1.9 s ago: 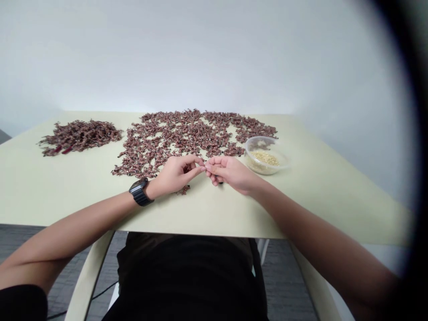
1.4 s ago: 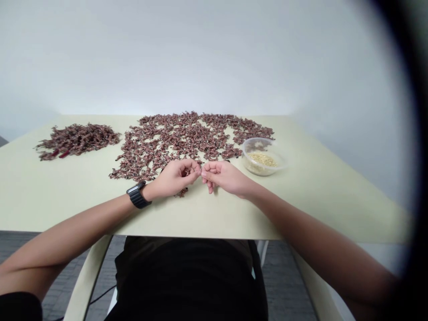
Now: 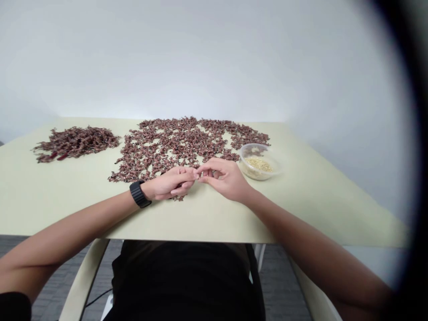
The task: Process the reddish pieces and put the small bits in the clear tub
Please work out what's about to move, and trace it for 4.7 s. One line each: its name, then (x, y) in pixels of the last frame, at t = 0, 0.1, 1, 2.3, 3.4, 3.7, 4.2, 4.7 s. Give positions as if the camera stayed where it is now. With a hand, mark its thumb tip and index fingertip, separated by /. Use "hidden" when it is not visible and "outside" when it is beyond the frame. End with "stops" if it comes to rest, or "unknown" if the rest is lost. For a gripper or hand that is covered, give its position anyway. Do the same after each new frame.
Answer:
left hand: (201, 174)/(188, 184) (201, 175)/(187, 185) (201, 176)/(198, 177) (201, 180)/(204, 172) (199, 173)/(201, 167) (198, 169)/(200, 174) stops
right hand: (200, 178)/(196, 175) (200, 178)/(195, 175) (200, 175)/(202, 178) (205, 176)/(205, 178) (201, 178)/(201, 178) (197, 173)/(200, 174) (202, 169)/(202, 172) (204, 169)/(206, 173)

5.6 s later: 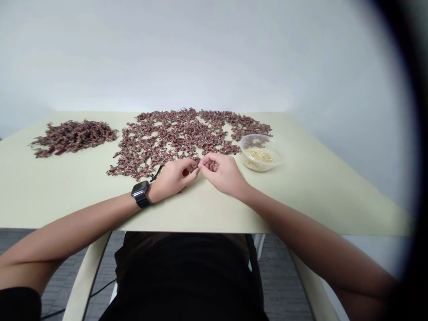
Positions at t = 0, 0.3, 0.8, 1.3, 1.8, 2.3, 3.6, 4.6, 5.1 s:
small reddish beaded piece: (199, 165) (199, 165) (199, 166) (199, 164) (199, 164) (199, 165) (200, 165) (199, 164) (186, 153)
left hand: (198, 171)/(197, 171) (198, 172)/(198, 172) (198, 169)/(199, 169) (196, 171)/(199, 165) (199, 170)/(198, 166) (197, 174)/(199, 165) (199, 175)/(200, 165) (199, 173)/(200, 165) (188, 151)/(189, 154)
right hand: (202, 167)/(201, 171) (203, 167)/(201, 170) (203, 166)/(202, 169) (201, 167)/(202, 170) (202, 163)/(202, 165) (200, 165)/(204, 169) (203, 165)/(204, 170) (202, 163)/(204, 169) (215, 153)/(216, 159)

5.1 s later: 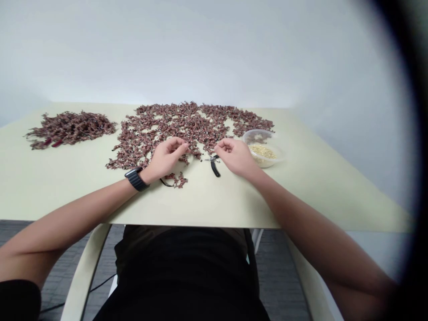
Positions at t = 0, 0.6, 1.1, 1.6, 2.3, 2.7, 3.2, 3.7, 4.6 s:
small reddish beaded piece: (187, 147) (198, 155) (190, 152) (190, 152) (190, 153) (192, 153) (195, 154) stops
left hand: (189, 146)/(189, 148) (197, 159)/(198, 157) (190, 155)/(188, 155) (190, 156)/(188, 155) (190, 155)/(188, 155) (193, 155)/(191, 156) (190, 146)/(195, 152) (193, 148)/(196, 156) (196, 155)/(198, 156)
right hand: (217, 148)/(218, 154) (212, 159)/(209, 162) (206, 155)/(200, 156) (204, 160)/(204, 162) (206, 161)/(207, 161) (210, 161)/(207, 162) (202, 152)/(202, 155) (201, 156)/(201, 158) (206, 150)/(206, 154)

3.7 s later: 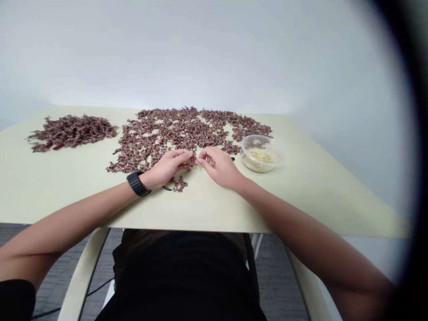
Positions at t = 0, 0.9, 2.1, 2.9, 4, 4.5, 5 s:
left hand: (194, 152)/(196, 160) (196, 159)/(198, 159) (201, 167)/(201, 164) (198, 168)/(197, 163) (198, 169)/(197, 162) (201, 172)/(198, 164) (202, 173)/(200, 166)

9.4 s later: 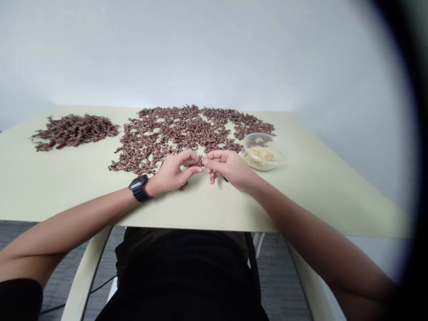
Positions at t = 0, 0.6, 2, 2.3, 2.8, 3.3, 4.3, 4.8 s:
small reddish beaded piece: (201, 163) (201, 163) (201, 163) (202, 162) (202, 162) (196, 157) stops
left hand: (203, 172)/(199, 165) (203, 171)/(199, 166) (202, 170)/(198, 165) (203, 172)/(199, 165) (203, 170)/(201, 161) (198, 162)/(198, 153) (198, 160)/(199, 159) (198, 160)/(198, 159)
right hand: (202, 163)/(205, 166) (203, 162)/(204, 163) (207, 163)/(205, 167) (203, 160)/(204, 165) (205, 161)/(204, 161) (227, 138)/(224, 138) (255, 151)/(257, 154) (257, 146)/(259, 150)

